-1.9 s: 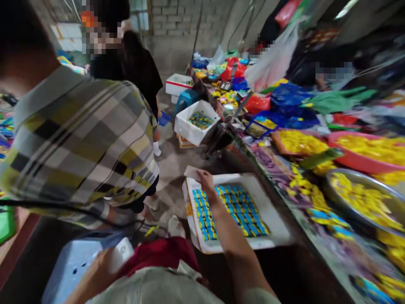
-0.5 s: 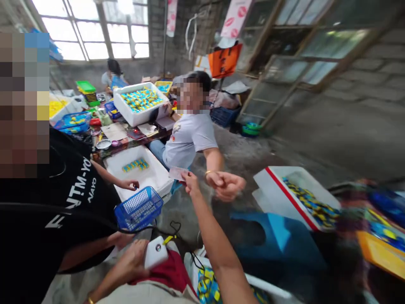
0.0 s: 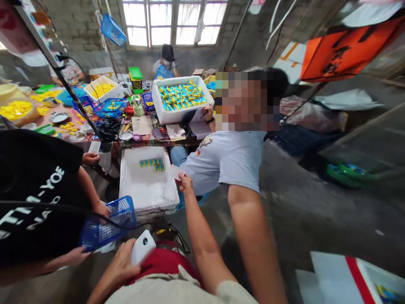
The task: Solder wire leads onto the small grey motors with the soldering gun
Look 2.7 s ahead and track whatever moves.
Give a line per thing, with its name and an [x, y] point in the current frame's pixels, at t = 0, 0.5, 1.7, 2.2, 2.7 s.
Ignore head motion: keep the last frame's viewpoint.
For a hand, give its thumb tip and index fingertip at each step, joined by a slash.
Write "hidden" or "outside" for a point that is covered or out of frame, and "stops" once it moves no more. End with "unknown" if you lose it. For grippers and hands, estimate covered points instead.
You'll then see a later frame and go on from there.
white paper slip: [177, 172] [168, 161] [153, 152] [151, 156] [149, 159]
white power bank: [142, 248] [141, 217] [145, 183] [147, 175] [149, 175]
left hand: [137, 267]/[138, 246] [140, 225]/[138, 213] [141, 191]/[144, 179] [139, 181]/[147, 169] [142, 179]/[148, 167]
right hand: [180, 171]/[179, 172] [171, 159]/[172, 158] [156, 150]/[156, 153] [153, 157]/[153, 156] [152, 154]/[153, 159]

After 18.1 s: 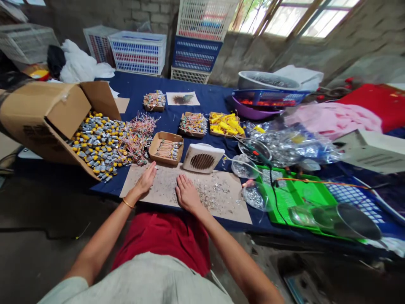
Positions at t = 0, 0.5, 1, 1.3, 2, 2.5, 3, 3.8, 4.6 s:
row of small grey motors: [153, 175] [178, 187] [182, 185] [180, 184] [180, 185] [178, 181] stops
left hand: [155, 169]/[157, 163] [177, 172]/[179, 167] [179, 170]/[181, 166] [178, 172]/[179, 167] [179, 174]/[180, 169] [203, 193]/[201, 193] [212, 199]/[211, 198] [195, 187]/[195, 187] [197, 185]/[197, 185]
right hand: [176, 187]/[176, 177] [183, 186]/[184, 172] [182, 187]/[182, 175] [186, 185]/[184, 174] [179, 202]/[179, 193] [230, 198]/[228, 199] [221, 197]/[219, 198] [213, 195]/[210, 196] [212, 186]/[210, 187]

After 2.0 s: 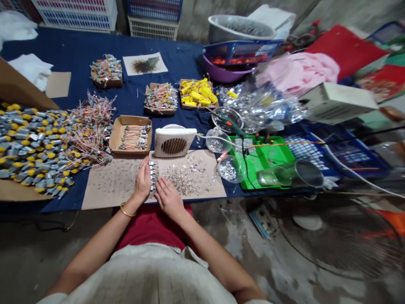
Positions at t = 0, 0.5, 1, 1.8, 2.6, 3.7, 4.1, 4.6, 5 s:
left hand: [147, 165]/[151, 157] [177, 179]/[177, 179] [189, 181]/[187, 180] [170, 173]/[170, 172] [172, 169]/[173, 169] [173, 180]/[172, 179] [169, 179]/[168, 178] [179, 177]/[178, 175] [167, 171]/[167, 169]
right hand: [154, 193]/[154, 184] [206, 175]/[204, 176] [197, 177]/[196, 178] [188, 177]/[187, 178] [187, 166]/[186, 168] [190, 162]/[188, 164] [177, 173]/[176, 174] [196, 164]/[196, 165] [191, 163]/[190, 165]

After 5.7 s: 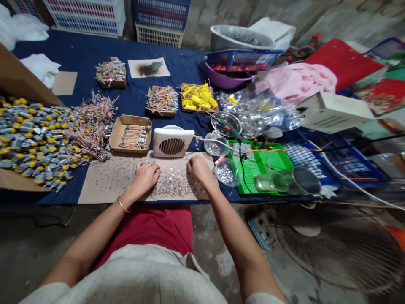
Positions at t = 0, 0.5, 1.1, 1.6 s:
left hand: [160, 171]/[160, 170] [157, 173]/[157, 173] [167, 174]/[166, 175] [156, 178]/[156, 177]
right hand: [190, 162]/[190, 164] [167, 171]/[167, 173] [191, 164]/[192, 166] [164, 179]/[164, 182]

